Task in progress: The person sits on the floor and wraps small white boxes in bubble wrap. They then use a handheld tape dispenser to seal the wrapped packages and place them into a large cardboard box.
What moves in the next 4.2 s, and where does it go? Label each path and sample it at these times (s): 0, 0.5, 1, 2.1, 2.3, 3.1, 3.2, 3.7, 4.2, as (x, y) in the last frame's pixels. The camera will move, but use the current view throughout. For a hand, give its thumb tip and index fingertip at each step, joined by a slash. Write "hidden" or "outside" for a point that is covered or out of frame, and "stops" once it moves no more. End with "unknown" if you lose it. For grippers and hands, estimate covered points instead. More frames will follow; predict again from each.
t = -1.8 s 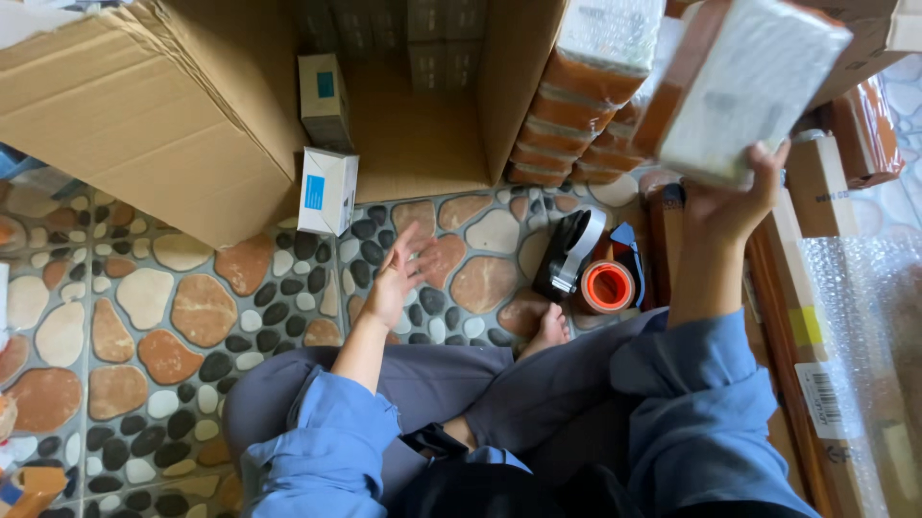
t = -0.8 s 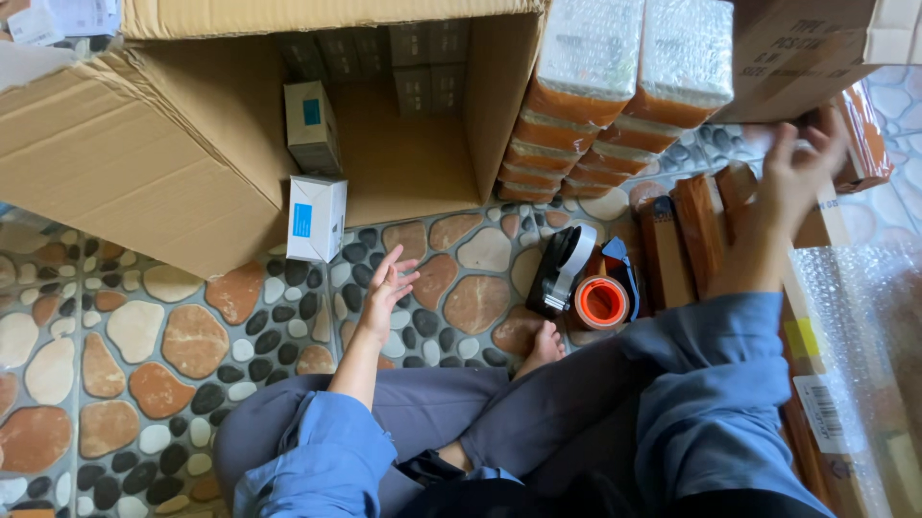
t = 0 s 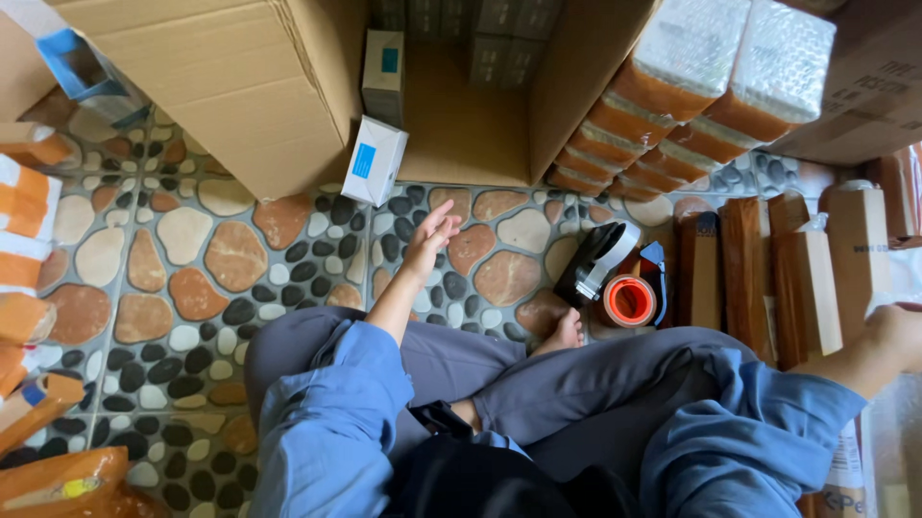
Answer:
bubble wrap sheet: (896, 367) (684, 213) (436, 260) (495, 265) (491, 254) (495, 266) stops
small white box with blue label: (375, 161) (375, 161) (375, 161) (375, 161) (375, 161) (381, 159) (387, 160) (489, 225) (498, 212)
left hand: (448, 219)/(451, 202) (530, 314)/(537, 299) (465, 278)/(462, 261) (463, 308)/(454, 273) (442, 317)/(438, 260) (395, 200)/(348, 165) (395, 201)/(356, 167) (459, 207)/(433, 198) (474, 252)/(452, 207)
right hand: (878, 307)/(897, 313) (544, 276)/(531, 252) (493, 336)/(473, 332) (493, 281)/(514, 238) (491, 290)/(506, 242) (475, 359)/(470, 347) (488, 362)/(479, 352) (497, 245)/(523, 212) (512, 233)/(530, 223)

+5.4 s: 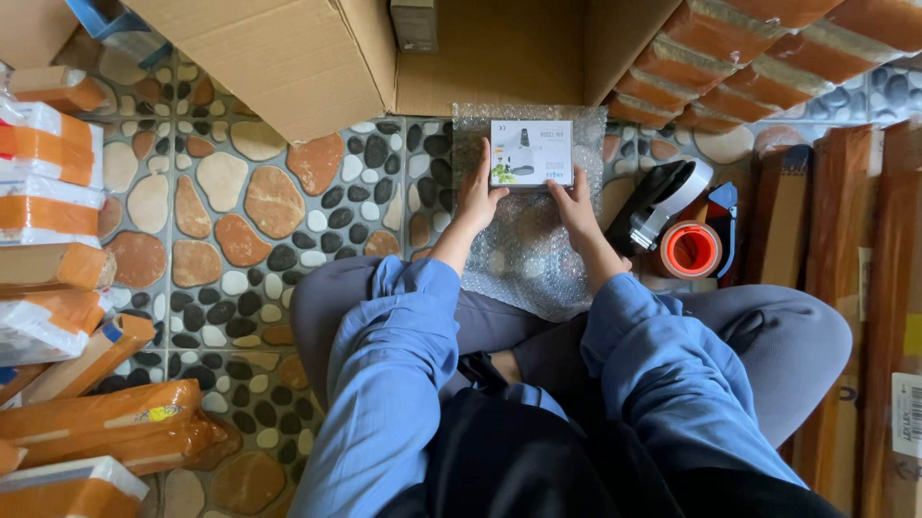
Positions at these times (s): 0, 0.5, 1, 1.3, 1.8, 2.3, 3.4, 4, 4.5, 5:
bubble wrap sheet: (527, 216) (527, 216) (528, 206) (527, 210) (525, 218) (532, 216) (537, 217) (535, 216) (514, 269) (514, 273)
small white box with blue label: (530, 154) (531, 157) (531, 157) (531, 157) (531, 157) (531, 157) (528, 224) (535, 223) (520, 225) (521, 230)
left hand: (508, 191)/(485, 141) (512, 197)/(477, 146) (515, 305)/(515, 293) (522, 298)/(513, 302) (518, 226)/(517, 239) (505, 171)/(509, 171) (517, 180)/(524, 192) (531, 207)/(537, 214) (534, 396)/(553, 329) (528, 386)/(552, 334)
right hand: (547, 177)/(567, 158) (548, 194)/(584, 163) (542, 302)/(533, 278) (547, 303)/(548, 301) (578, 241)/(567, 245) (541, 183)/(540, 178) (516, 203)/(524, 193) (546, 168)/(553, 146) (535, 262)/(505, 194) (526, 276)/(505, 204)

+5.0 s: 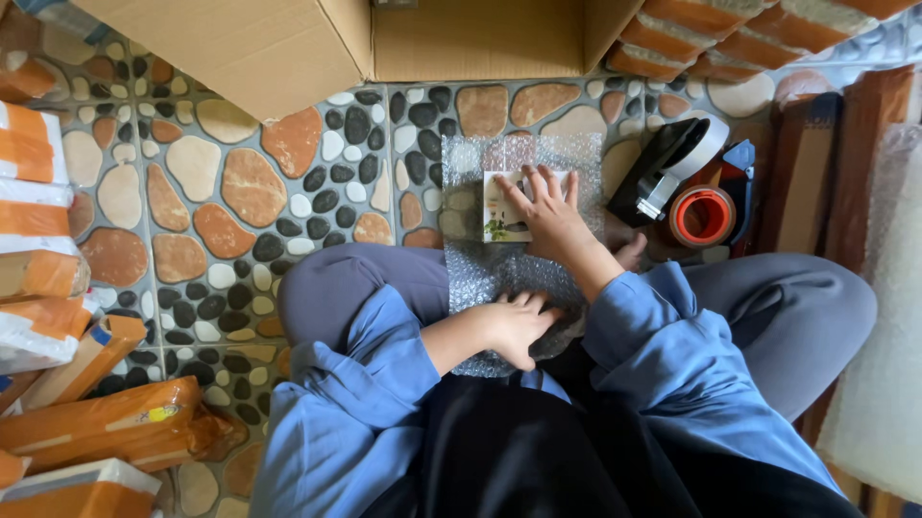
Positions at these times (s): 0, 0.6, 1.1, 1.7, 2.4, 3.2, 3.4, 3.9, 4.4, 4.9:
bubble wrap sheet: (516, 256) (538, 198) (517, 204) (536, 201) (539, 173) (527, 183) stops
small white box with blue label: (521, 206) (527, 206) (527, 206) (519, 214) (525, 177) stops
left hand: (534, 370)/(558, 314) (517, 160)/(522, 167) (506, 163)/(509, 162) (503, 169)/(515, 145) (518, 141)/(517, 144) (521, 202)/(534, 175) (520, 199)/(539, 182) (518, 195)/(545, 184) (520, 197)/(540, 196) (515, 196)/(516, 209)
right hand: (529, 255)/(503, 178) (570, 168)/(571, 168) (537, 166)/(537, 163) (492, 193)/(506, 178) (511, 193)/(503, 173) (632, 193)/(636, 176) (656, 202)/(675, 202) (661, 187)/(658, 193) (660, 193)/(658, 192) (527, 189)/(551, 201)

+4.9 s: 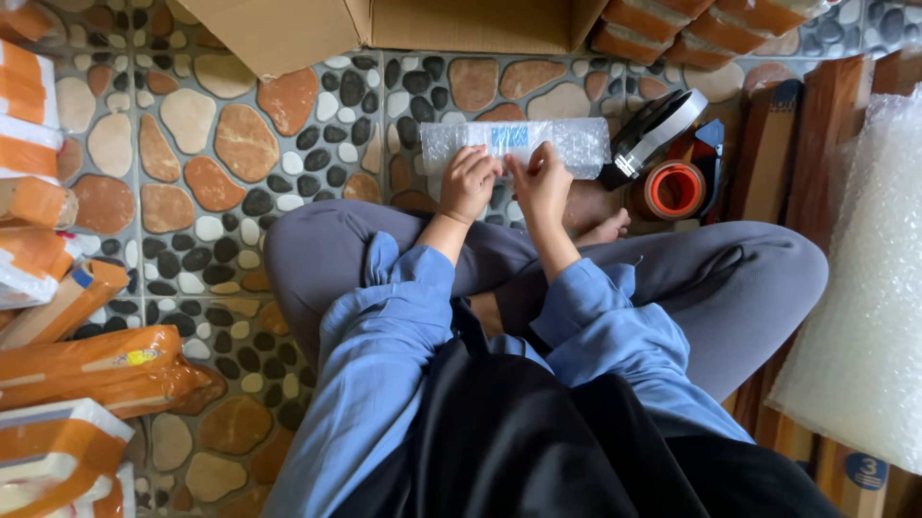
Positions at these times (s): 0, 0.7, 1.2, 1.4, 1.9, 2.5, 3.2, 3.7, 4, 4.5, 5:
bubble wrap sheet: (513, 150) (514, 144) (523, 153) (477, 134) (497, 147) (507, 167) (514, 179) stops
small white box with blue label: (510, 148) (508, 142) (520, 153) (477, 137) (498, 153) (507, 170) (514, 178) stops
left hand: (497, 160)/(498, 172) (503, 160)/(501, 143) (384, 172)/(383, 170) (434, 147)/(428, 118) (495, 147)/(477, 141) (501, 165)/(499, 148) (509, 186)/(518, 167) (520, 185)/(523, 172) (522, 185)/(526, 172) (521, 185)/(526, 178) (524, 196)/(495, 183)
right hand: (508, 154)/(531, 168) (511, 172)/(523, 173) (466, 187)/(490, 92) (496, 152)/(533, 95) (507, 139)/(517, 119) (516, 159)/(518, 124) (525, 167)/(527, 169) (631, 156)/(634, 158) (624, 169)/(618, 177) (570, 141)/(568, 150) (519, 179)/(544, 188)

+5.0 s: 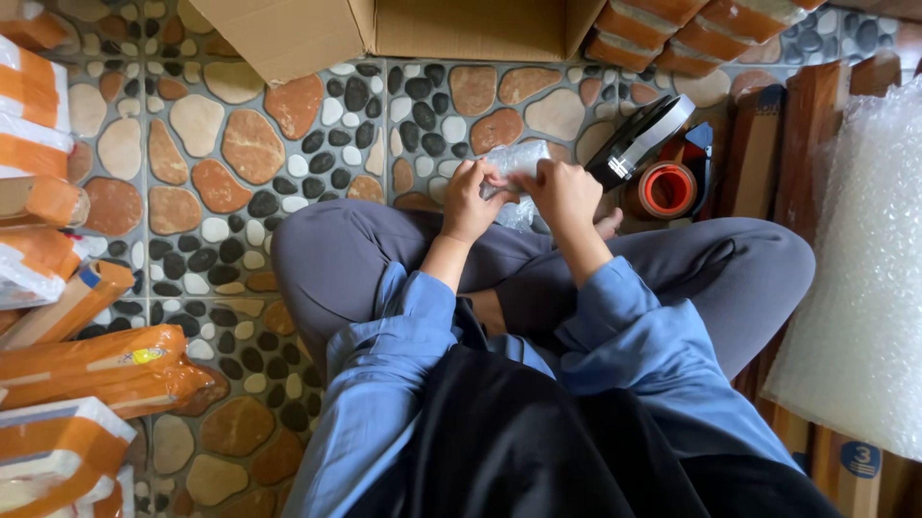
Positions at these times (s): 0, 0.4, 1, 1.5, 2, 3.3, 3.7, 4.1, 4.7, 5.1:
bubble wrap sheet: (516, 174) (509, 170) (524, 167) (533, 167) (513, 134) (501, 151) (502, 155) (497, 162) (512, 177) (512, 175)
small white box with blue label: (516, 174) (509, 170) (526, 179) (530, 172) (513, 143) (501, 159) (502, 163) (497, 167) (512, 180) (512, 176)
left hand: (523, 193)/(495, 180) (505, 173)/(484, 146) (522, 191)/(482, 143) (512, 197)/(494, 144) (500, 173)/(463, 141) (497, 169)/(490, 150) (491, 149)/(496, 136) (489, 151)/(504, 129) (494, 156)/(509, 169) (508, 178)/(513, 156)
right hand: (519, 177)/(542, 186) (517, 191)/(544, 185) (547, 176)/(561, 150) (552, 158)/(573, 107) (534, 174)/(545, 129) (515, 159)/(522, 157) (519, 147)/(519, 146) (513, 149)/(521, 142) (521, 162)/(517, 150) (529, 161)/(519, 154)

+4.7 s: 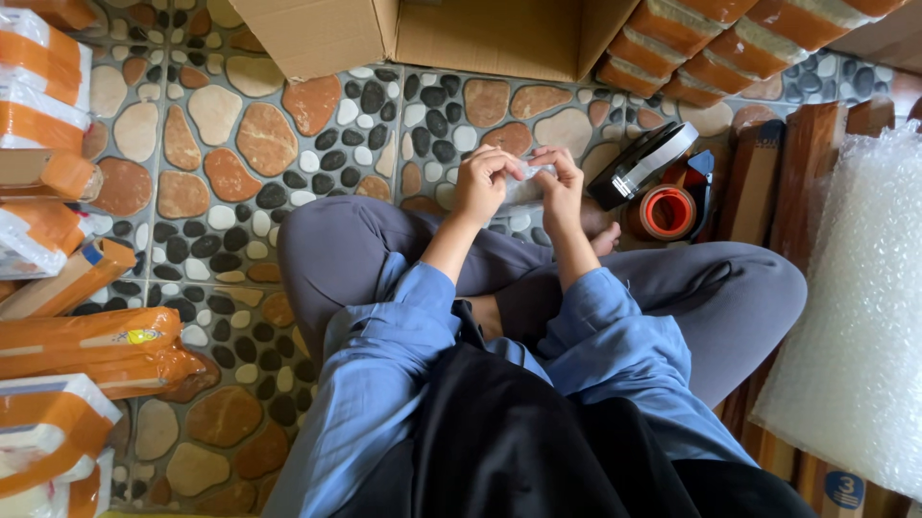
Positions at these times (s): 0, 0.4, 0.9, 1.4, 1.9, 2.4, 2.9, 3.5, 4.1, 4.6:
small white box with blue label: (523, 191) (523, 188) (517, 184) (516, 182) (516, 183) (511, 176) (522, 175) (525, 184) (526, 185) (528, 177)
blue and orange handheld tape dispenser: (674, 206) (674, 206) (674, 206) (674, 206) (674, 206) (674, 206) (679, 204) (678, 201) (636, 169) (622, 152)
left hand: (508, 167)/(522, 181) (519, 190)/(526, 169) (523, 194)/(524, 173) (522, 192)/(527, 173) (519, 191)/(506, 195) (516, 187)/(502, 185) (531, 189)/(524, 157) (530, 205)/(525, 150) (530, 213)/(530, 149) (530, 208)/(532, 144)
right hand: (533, 176)/(530, 163) (541, 174)/(532, 167) (637, 177)/(634, 184) (593, 193)/(588, 194) (518, 173)/(527, 193) (523, 202)/(550, 211) (675, 187)/(702, 178) (687, 199)/(728, 196) (634, 194)/(639, 135) (604, 192)/(621, 127)

